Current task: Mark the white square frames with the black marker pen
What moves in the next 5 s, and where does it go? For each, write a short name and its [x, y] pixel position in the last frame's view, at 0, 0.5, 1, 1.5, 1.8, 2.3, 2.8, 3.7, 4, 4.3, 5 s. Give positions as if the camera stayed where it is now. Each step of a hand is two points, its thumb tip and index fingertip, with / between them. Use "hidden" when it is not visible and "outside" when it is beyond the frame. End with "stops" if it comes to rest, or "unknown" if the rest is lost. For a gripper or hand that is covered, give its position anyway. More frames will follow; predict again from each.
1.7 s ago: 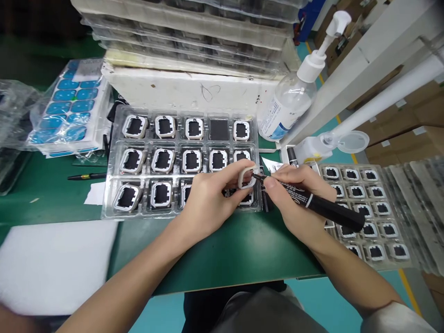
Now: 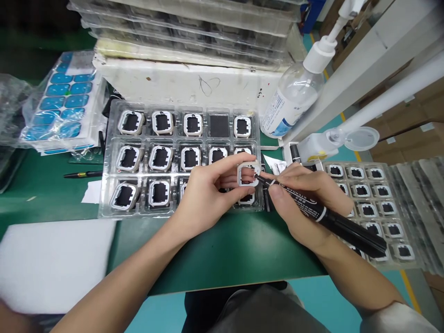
black marker pen: [321, 214] [322, 220] [325, 229] [324, 230] [327, 226] [327, 220] [331, 225] [315, 216] [313, 213] [312, 212] [315, 210]
left hand: [258, 189]/[256, 160] [255, 187]/[256, 150] [256, 188]/[259, 145] [252, 187]/[258, 141] [255, 187]/[257, 143] [261, 190]/[253, 152] [266, 200]/[255, 164] [253, 188]/[255, 160] [253, 188]/[257, 165] stops
right hand: [270, 192]/[278, 188] [267, 199]/[276, 191] [267, 201]/[278, 201] [267, 203]/[277, 200] [270, 200]/[281, 196] [274, 196]/[285, 190] [274, 199]/[287, 195] [267, 196]/[272, 188] [266, 194]/[272, 186] stops

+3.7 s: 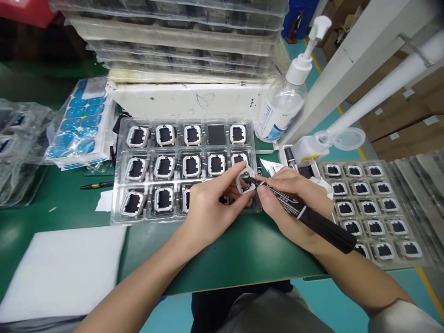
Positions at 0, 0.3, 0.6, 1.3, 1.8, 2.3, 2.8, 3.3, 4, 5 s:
black marker pen: [301, 212] [300, 209] [299, 209] [301, 207] [300, 208] [302, 210] [308, 213] [312, 221] [306, 213] [303, 209]
left hand: [248, 190]/[248, 164] [248, 190]/[250, 169] [248, 190]/[251, 169] [248, 191]/[252, 169] [247, 190]/[253, 170] [247, 191]/[253, 170] [255, 196]/[250, 164] [258, 198]/[251, 161] [256, 195]/[246, 161] [252, 192]/[249, 163]
right hand: [259, 196]/[261, 189] [259, 195]/[262, 186] [260, 193]/[262, 187] [260, 193]/[261, 187] [260, 193]/[260, 187] [260, 193]/[263, 189] [263, 193]/[266, 193] [263, 197]/[263, 200] [260, 193]/[266, 190] [260, 193]/[266, 187]

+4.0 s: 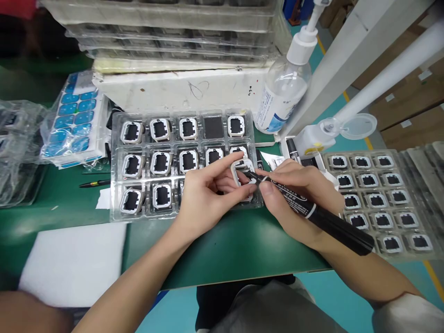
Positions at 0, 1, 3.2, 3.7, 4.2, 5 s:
black marker pen: [309, 210] [307, 205] hidden hidden [326, 192] [328, 213]
white square frame: [243, 173] [241, 175] hidden hidden hidden [212, 125]
white square frame: [236, 126] [236, 126] [236, 126] hidden hidden [213, 158]
left hand: [256, 190]/[245, 154] [251, 187]/[249, 156] [232, 121]/[223, 109] [246, 140]/[244, 129] [250, 122]/[243, 118] [233, 164]/[223, 150]

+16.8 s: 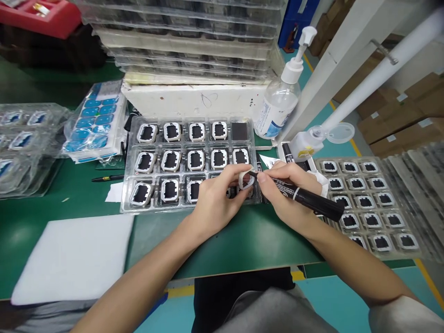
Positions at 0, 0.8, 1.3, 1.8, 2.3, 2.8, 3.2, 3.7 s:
black marker pen: [296, 192] [297, 193] [307, 197] [306, 198] [316, 207] [316, 213] [312, 210] [303, 206]
left hand: [249, 186]/[252, 170] [252, 189]/[252, 169] [257, 194]/[249, 167] [261, 198]/[248, 171] [260, 195]/[249, 169] [260, 194]/[248, 170] [256, 190]/[250, 167] [252, 187]/[254, 166]
right hand: [259, 178]/[263, 182] [262, 177]/[267, 183] [268, 177]/[274, 184] [264, 179]/[272, 182] [273, 184]/[276, 186] [269, 185]/[267, 188] [267, 188]/[268, 187] [261, 189]/[268, 188]

